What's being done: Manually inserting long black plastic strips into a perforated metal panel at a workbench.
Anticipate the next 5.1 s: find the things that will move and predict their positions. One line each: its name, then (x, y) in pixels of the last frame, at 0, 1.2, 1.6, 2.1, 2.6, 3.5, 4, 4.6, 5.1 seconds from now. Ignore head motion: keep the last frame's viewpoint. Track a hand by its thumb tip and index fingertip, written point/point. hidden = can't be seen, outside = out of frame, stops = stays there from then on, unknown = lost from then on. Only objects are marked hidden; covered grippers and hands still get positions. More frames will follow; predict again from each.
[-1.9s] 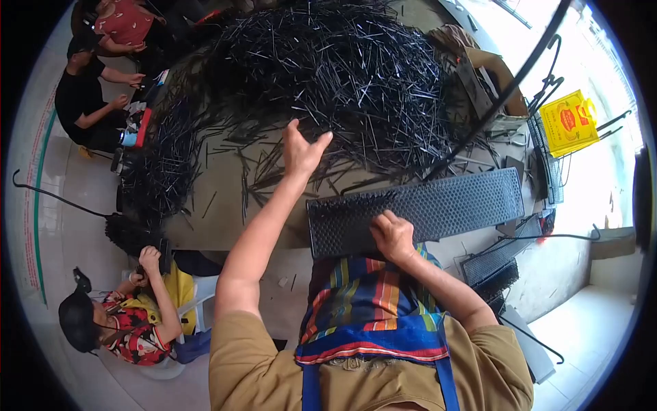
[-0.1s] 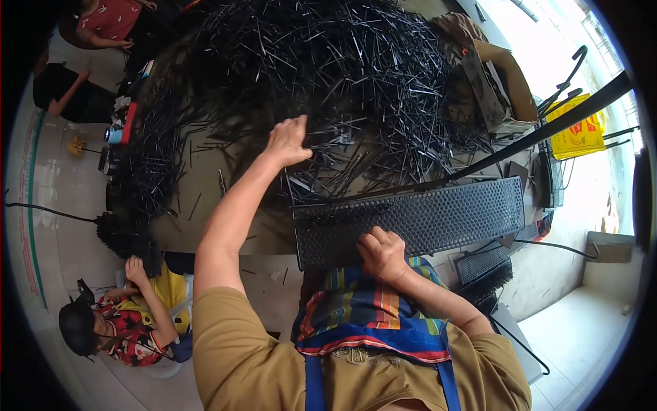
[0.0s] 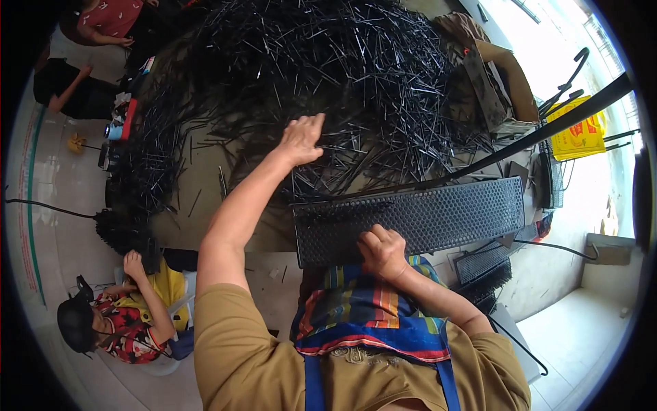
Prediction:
left hand: (320, 147)/(321, 114) (333, 148)/(327, 116) (282, 107)/(274, 93) (288, 149)/(280, 132) (341, 114)/(330, 81) (345, 136)/(339, 112) (346, 139)/(342, 117) (357, 149)/(350, 128) (352, 123)/(335, 89)

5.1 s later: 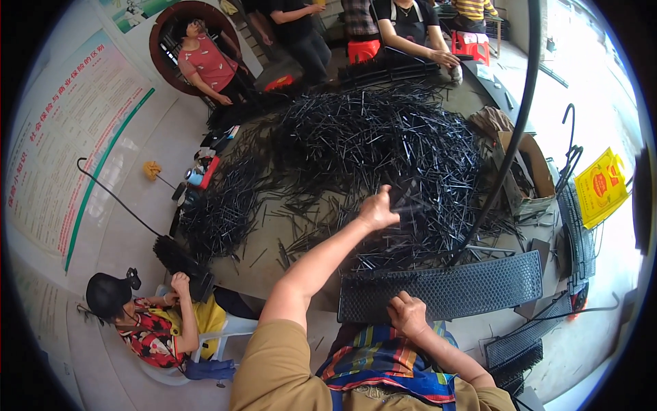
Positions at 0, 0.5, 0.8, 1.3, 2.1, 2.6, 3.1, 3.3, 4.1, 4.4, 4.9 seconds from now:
bundle of black plastic strips: (402, 200) (403, 195) (422, 199) (417, 195) (421, 174) (413, 169) (415, 164) (422, 180) (422, 226) (410, 219) (415, 175)
left hand: (396, 214)/(385, 186) (410, 189)/(412, 190) (420, 187)/(428, 189) (421, 180)/(423, 184) (420, 155)/(420, 155) (424, 156)/(415, 157) (432, 161)/(422, 157) (425, 163)/(428, 164) (433, 228)/(437, 227) (415, 226)/(418, 221) (443, 173)/(428, 163)
right hand: (391, 308)/(394, 307) (449, 247)/(455, 247) (444, 234)/(456, 232) (471, 216)/(472, 214) (450, 167)/(439, 178) (438, 170)/(430, 181) (437, 169)/(426, 177) (445, 168)/(433, 179) (442, 178)/(439, 176) (453, 177)/(457, 175) (443, 164)/(421, 169)

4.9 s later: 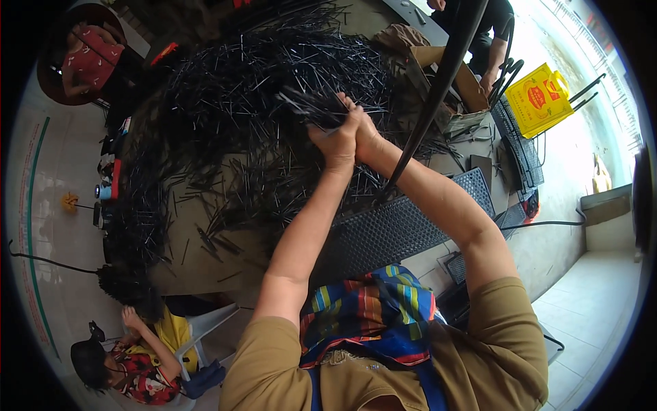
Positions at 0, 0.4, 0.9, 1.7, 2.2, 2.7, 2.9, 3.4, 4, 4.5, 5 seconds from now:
bundle of black plastic strips: (319, 111) (321, 124) (339, 166) (306, 127) (294, 131) (242, 198) (233, 220) (243, 248) (246, 239) (268, 302) (288, 301)
left hand: (353, 103)/(333, 94) (312, 100)/(324, 111) (350, 158)/(355, 159) (318, 123)/(316, 120) (305, 128)/(303, 127) (240, 182)/(241, 185) (238, 210)/(236, 208) (253, 244)/(248, 243) (255, 239)/(255, 237) (281, 312)/(286, 300) (301, 311)/(307, 299)
right hand: (353, 91)/(326, 102) (340, 102)/(333, 123) (355, 103)/(347, 102) (333, 132)/(334, 133) (336, 134)/(337, 134) (426, 167)/(426, 170) (399, 255)/(402, 256) (358, 280)/(358, 280) (336, 287)/(337, 286) (288, 281)/(262, 269) (275, 281)/(267, 272)

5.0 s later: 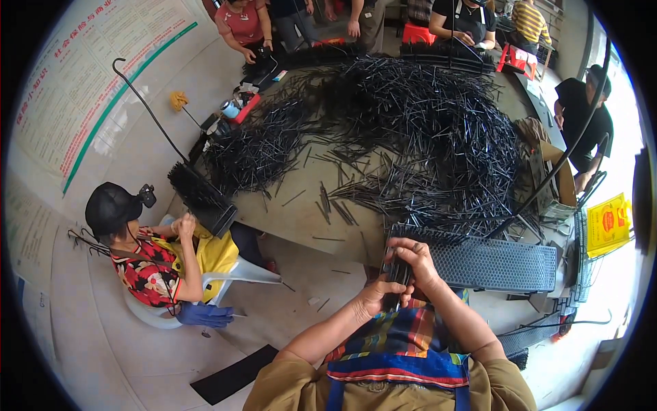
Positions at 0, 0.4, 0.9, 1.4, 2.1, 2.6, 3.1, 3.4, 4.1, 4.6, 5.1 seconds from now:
bundle of black plastic strips: (395, 275) (392, 278) (352, 242) (360, 248) (395, 281) (380, 280) (378, 276) stops
left hand: (404, 287)/(410, 281) (399, 288)/(406, 283) (370, 245)/(368, 241) (371, 255)/(371, 252) (404, 287)/(406, 280) (394, 289)/(393, 284) (391, 280)/(392, 278) (390, 278)/(392, 275) stops
right hand: (398, 252)/(390, 243) (395, 252)/(393, 239) (394, 270)/(393, 261) (396, 275)/(396, 270) (414, 272)/(415, 271) (422, 247)/(425, 242) (403, 236)/(403, 232) (398, 239)/(399, 235) (409, 231)/(410, 228) (402, 237)/(402, 232) (404, 257)/(407, 249)

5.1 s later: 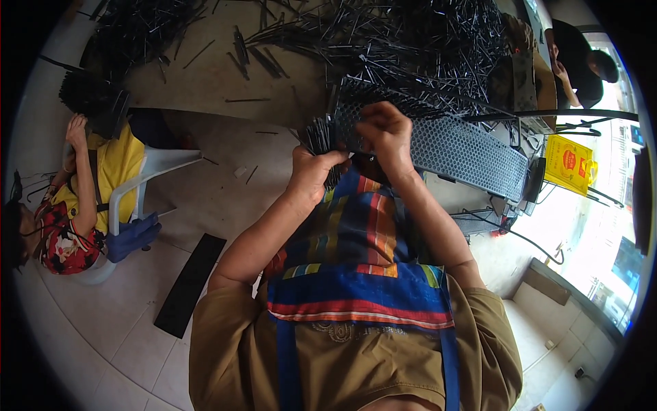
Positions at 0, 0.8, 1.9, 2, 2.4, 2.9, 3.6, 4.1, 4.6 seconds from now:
bundle of black plastic strips: (324, 147) (324, 145) (332, 146) (332, 146) (332, 146) (333, 147) stops
left hand: (346, 154)/(343, 145) (344, 152)/(342, 147) (348, 153)/(346, 148) (348, 153)/(347, 148) (350, 155)/(351, 147) (353, 154)/(350, 144) (351, 150)/(351, 140) (352, 150)/(353, 146) (357, 151)/(357, 146)
right hand: (360, 125)/(364, 114) (365, 103)/(365, 96) (382, 94)/(384, 89) (382, 95)/(384, 90) (373, 106)/(371, 96) (374, 113)/(371, 97) (392, 105)/(396, 101) (376, 99)/(376, 91) (377, 103)/(374, 92)

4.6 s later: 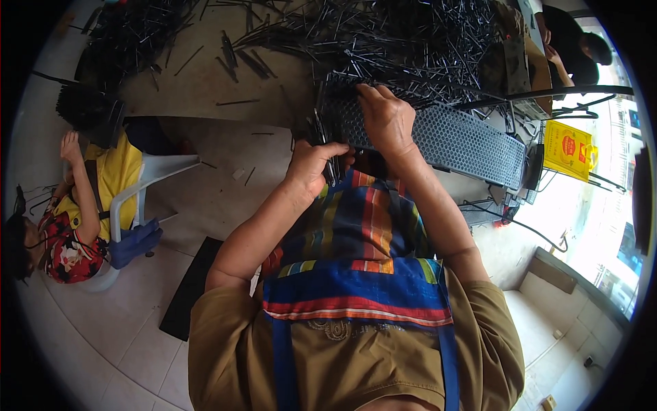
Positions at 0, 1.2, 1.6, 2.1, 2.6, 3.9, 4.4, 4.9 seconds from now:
left hand: (345, 144)/(345, 140) (344, 147)/(345, 141) (343, 148)/(346, 143) (355, 146)/(355, 139) (348, 148)/(348, 144) (351, 149)/(353, 150) (357, 147)/(360, 143) (357, 150)/(358, 143)
right hand: (362, 95)/(359, 84) (374, 95)/(373, 90) (372, 97)/(371, 92) (363, 126)/(363, 117) (377, 98)/(377, 93) (389, 98)/(393, 93) (382, 107)/(376, 96) (400, 112)/(404, 107)

